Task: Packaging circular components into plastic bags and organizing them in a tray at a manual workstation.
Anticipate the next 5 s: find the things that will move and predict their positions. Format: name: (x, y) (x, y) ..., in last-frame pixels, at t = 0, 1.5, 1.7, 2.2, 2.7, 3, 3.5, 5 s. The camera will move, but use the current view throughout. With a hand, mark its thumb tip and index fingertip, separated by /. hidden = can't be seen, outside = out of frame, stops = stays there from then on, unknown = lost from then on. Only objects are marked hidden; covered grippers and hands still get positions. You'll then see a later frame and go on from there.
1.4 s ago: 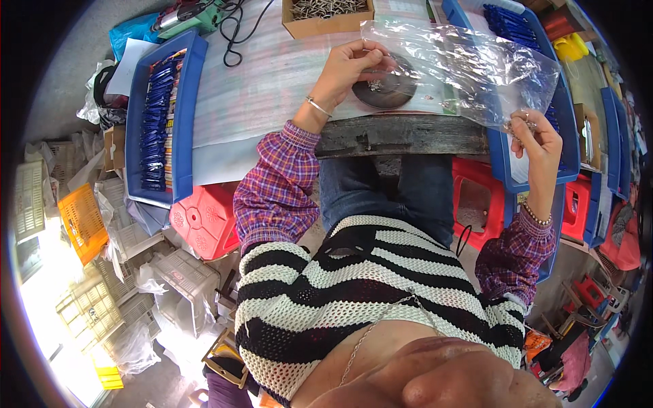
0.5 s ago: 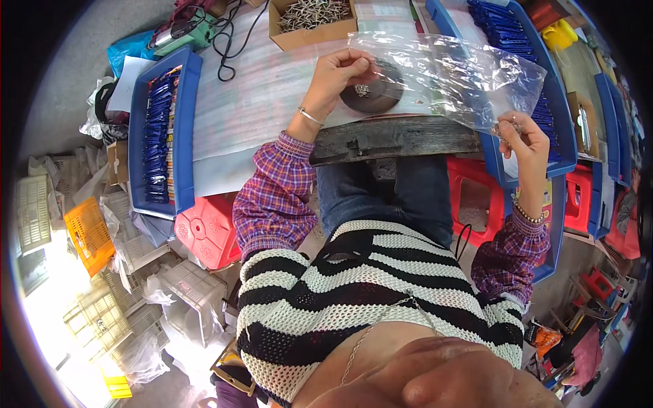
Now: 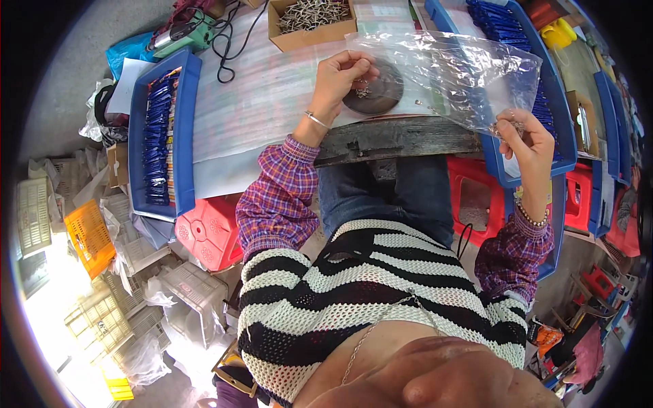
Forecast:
clear plastic bag with small metal parts: (451, 78) (403, 69) (402, 71) (399, 73) (408, 80) (412, 83) (421, 81) (454, 60)
left hand: (366, 60)/(370, 61) (338, 55)/(339, 58) (332, 52)/(334, 54) (328, 51)/(329, 54) (331, 51)/(333, 55) (331, 50)/(331, 49) (348, 31)/(353, 26) (434, 7)/(447, 1)
right hand: (501, 123)/(499, 117) (460, 123)/(458, 119) (461, 126)/(459, 121) (451, 128)/(448, 125) (457, 137)/(455, 133) (455, 138)/(452, 130) (456, 154)/(454, 137) (443, 138)/(432, 118)

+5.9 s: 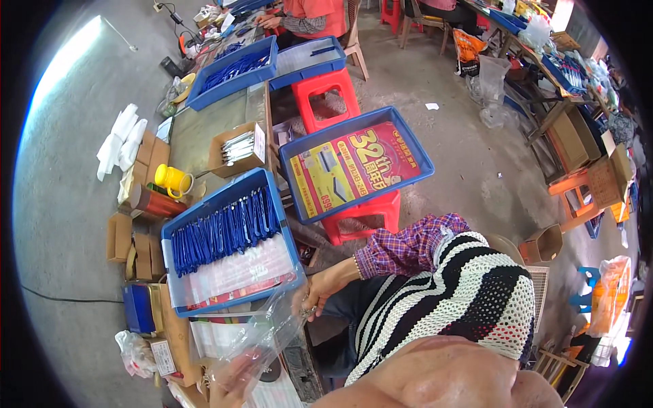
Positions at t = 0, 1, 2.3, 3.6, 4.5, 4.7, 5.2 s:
clear plastic bag with small metal parts: (260, 342) (288, 347) (292, 332) (298, 336) (291, 341) (289, 344) (294, 352)
left hand: (259, 384)/(246, 359) (314, 335)/(313, 318) (315, 319)/(314, 306) (320, 322)/(317, 314) (312, 327)/(309, 318) (310, 330)/(303, 322) (307, 340)/(305, 336)
right hand: (304, 310)/(294, 316) (321, 322)/(301, 322) (324, 313)/(309, 315) (320, 317)/(310, 324) (314, 320)/(308, 325) (311, 320)/(306, 325) (312, 314)/(309, 319)

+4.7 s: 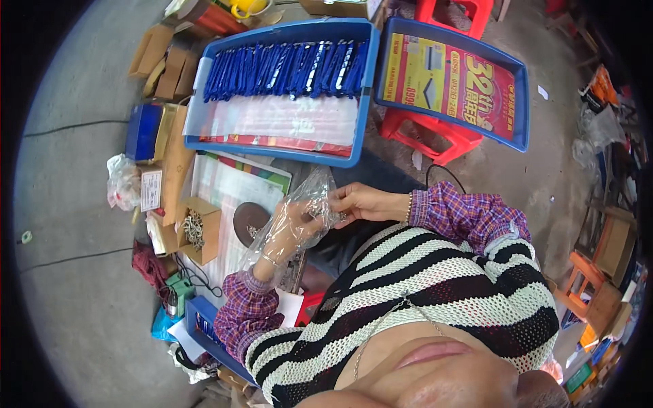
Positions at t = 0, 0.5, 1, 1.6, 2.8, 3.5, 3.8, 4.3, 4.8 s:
clear plastic bag with small metal parts: (294, 221) (294, 231) (289, 223) (271, 214) (268, 216) (248, 215) (271, 195) (265, 164) (262, 161)
pinch of small silver metal parts: hidden hidden (272, 241) (250, 234) (247, 235) (256, 223) (214, 229) (229, 242) (253, 231)
left hand: (325, 219)/(322, 206) (316, 228)/(316, 222) (291, 247)/(292, 241) (265, 239)/(269, 233) (260, 242)/(262, 236) (270, 230)/(273, 225) (234, 227)/(237, 221) (237, 236)/(239, 232) (256, 227)/(256, 220)
right hand: (331, 206)/(321, 208) (334, 200)/(327, 202) (333, 187)/(327, 189) (328, 186)/(318, 185) (326, 189)/(316, 190) (281, 191)/(246, 185) (288, 170)/(267, 158) (289, 155)/(276, 142) (289, 156)/(275, 144)

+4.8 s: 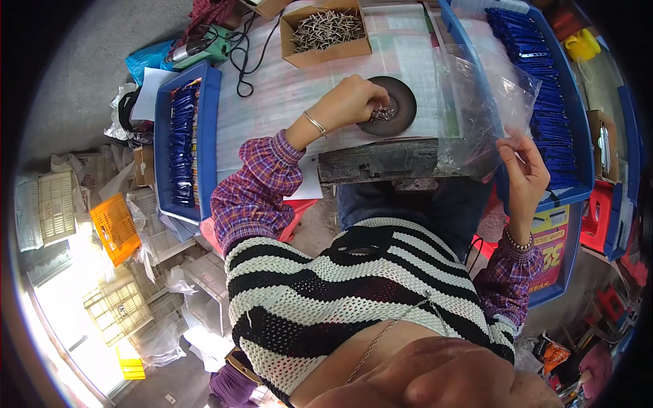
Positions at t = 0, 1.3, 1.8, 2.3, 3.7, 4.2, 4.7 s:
clear plastic bag with small metal parts: (485, 112) (506, 132) (549, 27) hidden (565, 29) (563, 34) (565, 40)
left hand: (378, 106)/(385, 102) (462, 153)/(485, 116) (522, 31)/(521, 29) (541, 8)/(539, 6) (543, 33)/(542, 34) (540, 39)/(542, 39) (544, 45)/(544, 48)
right hand: (503, 148)/(508, 129) (518, 173)/(522, 161) (547, 180)/(557, 174) (521, 158)/(522, 156) (512, 160)/(518, 160) stops

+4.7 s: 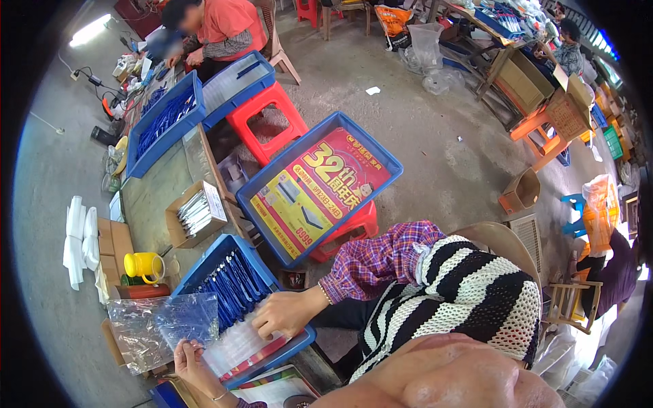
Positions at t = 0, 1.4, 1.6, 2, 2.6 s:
clear plastic bag with small metal parts: (161, 328) (172, 335) stops
left hand: (183, 344)/(183, 339) (192, 352)/(193, 347) stops

